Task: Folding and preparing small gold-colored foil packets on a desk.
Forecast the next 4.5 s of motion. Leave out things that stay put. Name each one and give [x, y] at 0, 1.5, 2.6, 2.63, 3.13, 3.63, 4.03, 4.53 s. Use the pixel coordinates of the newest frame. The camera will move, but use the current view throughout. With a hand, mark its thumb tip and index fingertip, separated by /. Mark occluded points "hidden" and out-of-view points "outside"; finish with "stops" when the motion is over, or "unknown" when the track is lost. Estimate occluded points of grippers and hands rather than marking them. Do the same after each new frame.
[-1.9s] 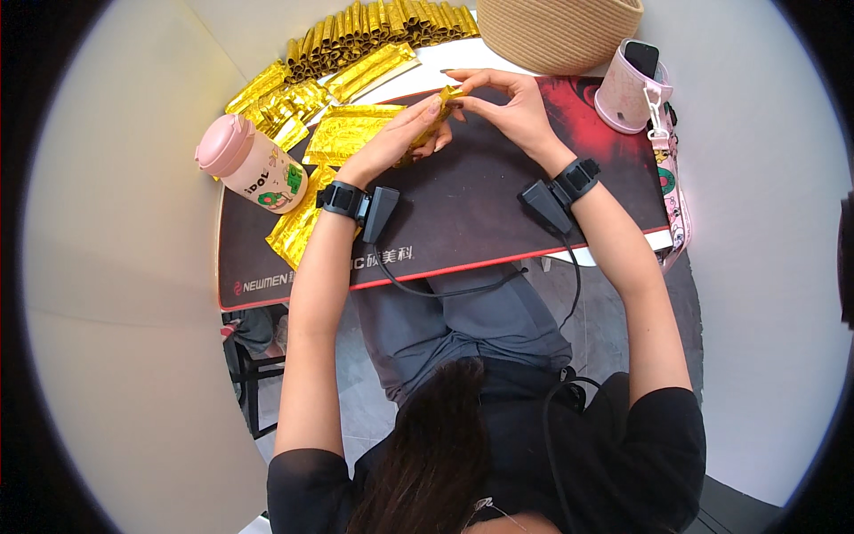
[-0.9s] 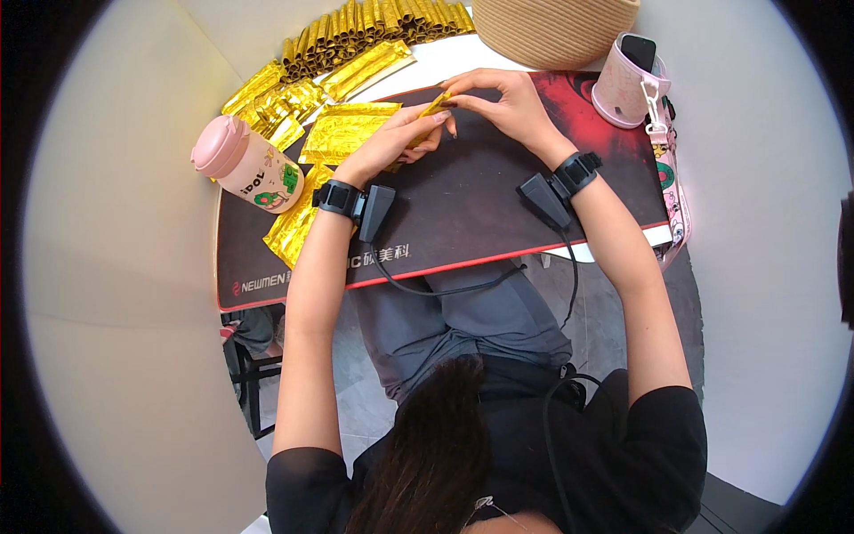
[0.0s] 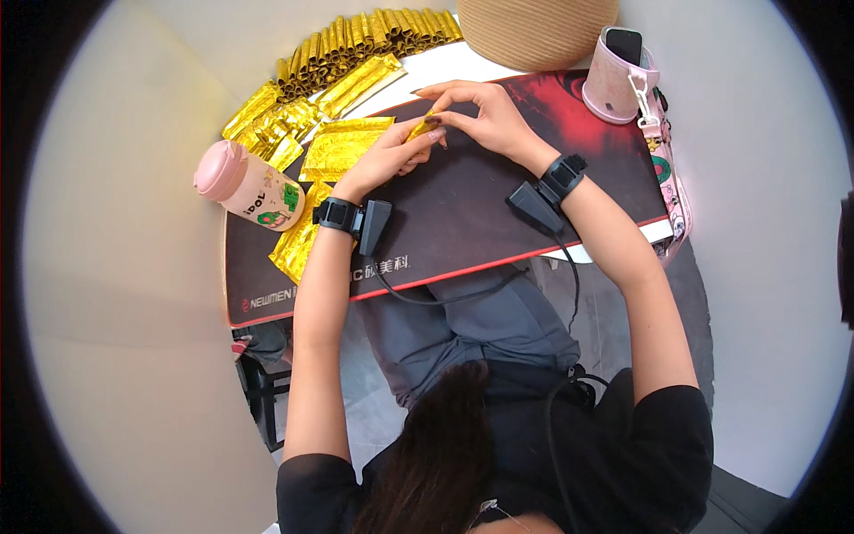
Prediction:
rolled gold foil tube: [422, 128] [409, 93] [356, 1] [365, 7] [417, 70] [417, 70] [381, 60] hidden
left hand: [439, 134]/[442, 143] [384, 86]/[424, 95] [378, 69]/[404, 51] [378, 70]/[405, 52] [377, 88]/[395, 80] [386, 90]/[397, 77] [388, 85]/[398, 73] [397, 85]/[403, 71]
right hand: [441, 116]/[436, 114] [456, 103]/[461, 99] [422, 142]/[409, 111] [422, 144]/[409, 112] [430, 149]/[413, 123] [456, 98]/[464, 68] [426, 52]/[421, 43] [363, 15]/[361, 6]

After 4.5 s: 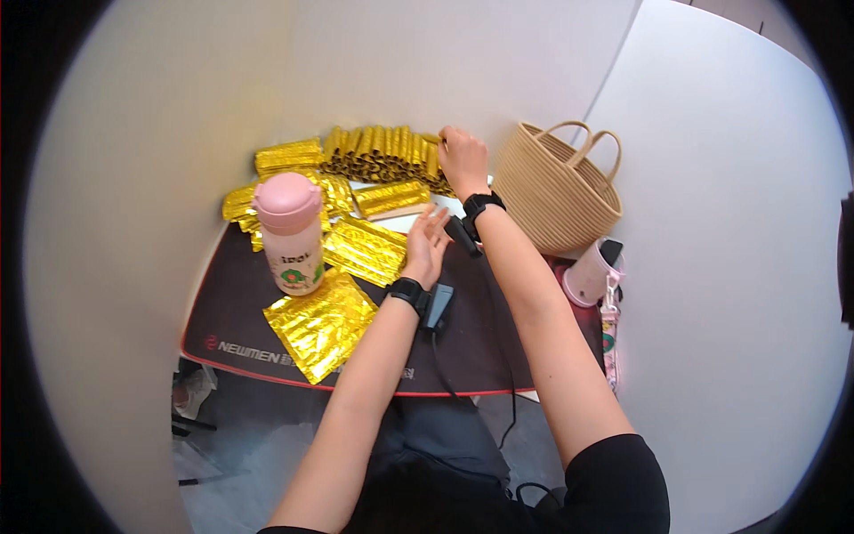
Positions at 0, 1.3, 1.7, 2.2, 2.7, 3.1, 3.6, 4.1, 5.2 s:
rolled gold foil tube: hidden hidden [436, 204] [429, 198] [422, 172] hidden hidden hidden hidden
left hand: [426, 217]/[433, 206] [431, 221]/[444, 217] [455, 225]/[465, 222] [472, 239]/[480, 236] [451, 227]/[465, 226] [471, 234]/[472, 231] [467, 234]/[470, 231] [469, 232]/[474, 233] [463, 236]/[477, 238]
right hand: [438, 145]/[439, 136] [417, 220]/[423, 209] [438, 218]/[454, 221] [443, 216]/[445, 208] [439, 151]/[449, 163] [401, 185]/[398, 198] [410, 183]/[413, 187] [423, 174]/[427, 164] [573, 225]/[624, 223]

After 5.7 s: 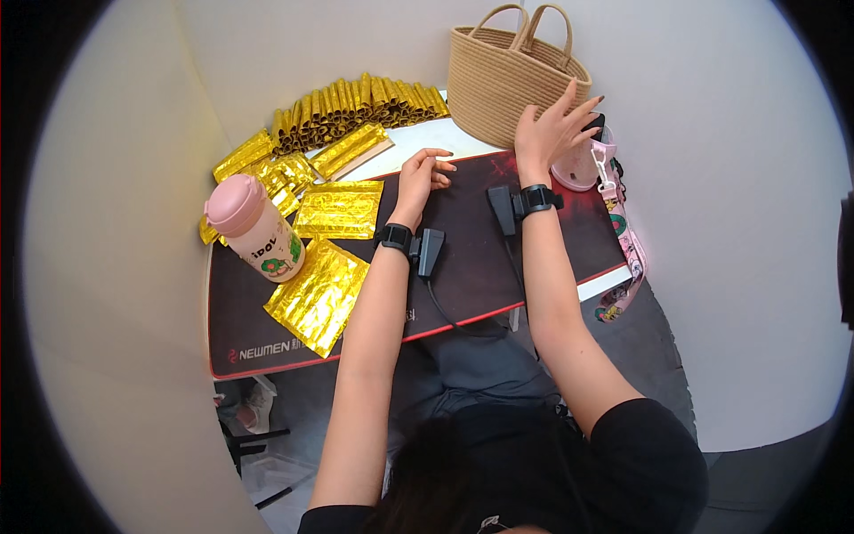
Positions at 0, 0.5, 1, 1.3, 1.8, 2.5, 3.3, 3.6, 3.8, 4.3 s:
gold foil sheet with tan backing: [339, 210] [339, 210] [339, 210] [339, 210] [339, 210] [333, 210] [332, 187] [365, 153] [402, 139] [413, 186]
left hand: [433, 158]/[449, 154] [432, 158]/[448, 154] [432, 158]/[447, 155] [431, 157]/[446, 154] [409, 155]/[415, 149] [401, 153]/[406, 146] [423, 165]/[432, 159] [428, 168]/[438, 165] [404, 157]/[416, 152] [373, 148]/[377, 147]
right hand: [536, 107]/[579, 82] [540, 102]/[585, 85] [546, 100]/[592, 87] [540, 100]/[579, 81] [359, 200]/[345, 165] [371, 229]/[357, 192] [372, 190]/[370, 183] [401, 151]/[401, 166] [444, 145]/[433, 154] [446, 173]/[438, 182]

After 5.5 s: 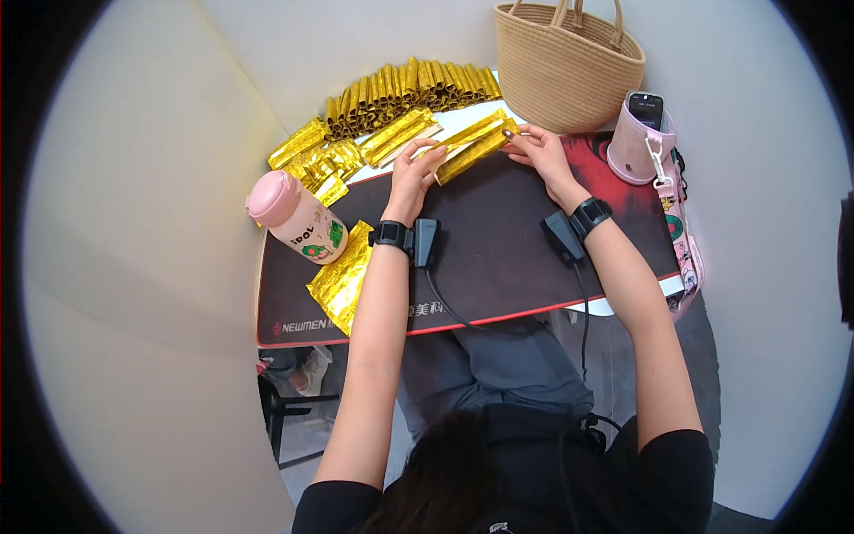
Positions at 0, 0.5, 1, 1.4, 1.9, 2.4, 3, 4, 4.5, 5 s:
gold foil sheet with tan backing: [472, 146] [480, 167] [482, 194] [479, 196] [502, 208] [465, 166] [466, 167] [474, 140] [479, 151] [474, 155]
left hand: [439, 149]/[435, 143] [461, 164]/[458, 163] [470, 158]/[470, 146] [465, 154]/[469, 150] [474, 160]/[470, 158] [425, 143]/[419, 137] [430, 146]/[421, 140] [440, 149]/[432, 127] [444, 154]/[443, 140] [439, 156]/[442, 149]
right hand: [510, 135]/[507, 133] [512, 140]/[507, 125] [497, 155]/[485, 151] [499, 150]/[485, 149] [496, 165]/[482, 150] [491, 204]/[470, 197] [491, 195]/[477, 198] [510, 146]/[506, 124] [519, 142]/[511, 130] [515, 146]/[506, 143]

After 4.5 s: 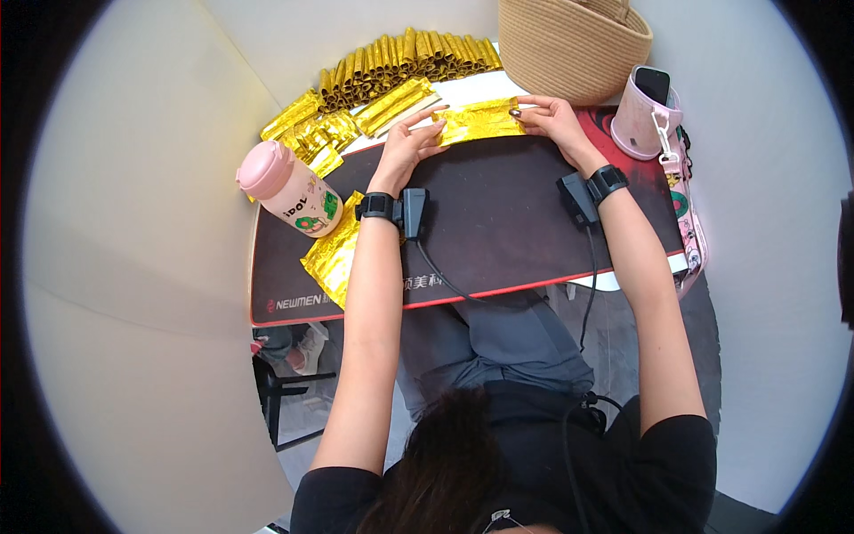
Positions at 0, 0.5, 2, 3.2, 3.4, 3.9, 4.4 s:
gold foil sheet with tan backing: [479, 120] [474, 124] [477, 124] [476, 138] [473, 134] [469, 146] [468, 142]
left hand: [442, 123]/[441, 109] [437, 125]/[440, 119] [443, 130]/[448, 120] [480, 143]/[477, 124] [472, 124]/[478, 113] [481, 123]/[492, 120] [479, 126]/[488, 120]
right hand: [520, 112]/[512, 100] [516, 116]/[507, 113] [517, 114]/[506, 109] [503, 125]/[495, 117] [506, 115]/[501, 102] [503, 118]/[497, 115] [504, 115]/[493, 115]

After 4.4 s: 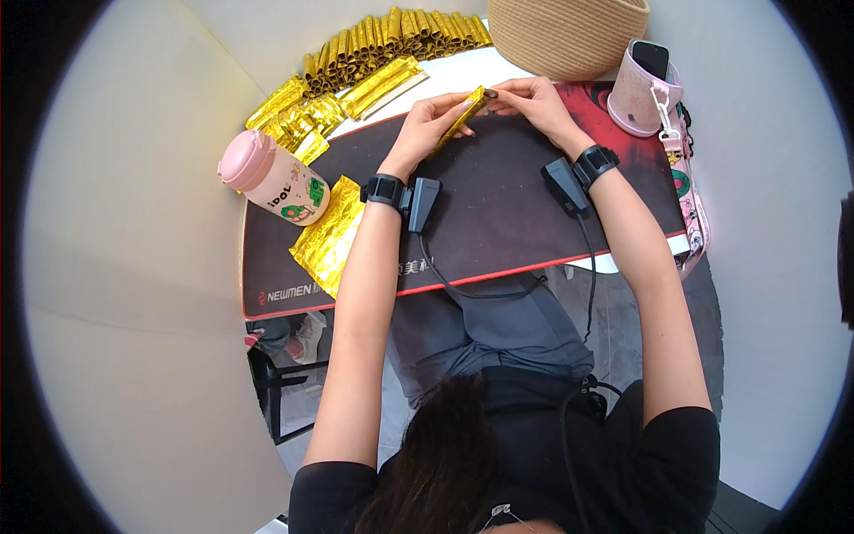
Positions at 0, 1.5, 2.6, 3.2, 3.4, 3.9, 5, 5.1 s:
gold foil sheet with tan backing: [459, 120] [460, 123] [438, 85] [447, 117] [461, 123] [465, 131] [457, 149] [457, 149]
left hand: [470, 103]/[479, 96] [471, 111]/[472, 98] [414, 74]/[436, 74] [443, 78]/[460, 107] [463, 85]/[475, 122] [475, 96]/[484, 129] [489, 158]/[475, 164] [489, 155]/[475, 164]
right hand: [496, 91]/[485, 92] [490, 95]/[484, 95] [491, 87]/[484, 83] [481, 96]/[474, 60] [480, 98]/[468, 66] [485, 96]/[477, 83] [498, 125]/[482, 126] [498, 123]/[482, 124]

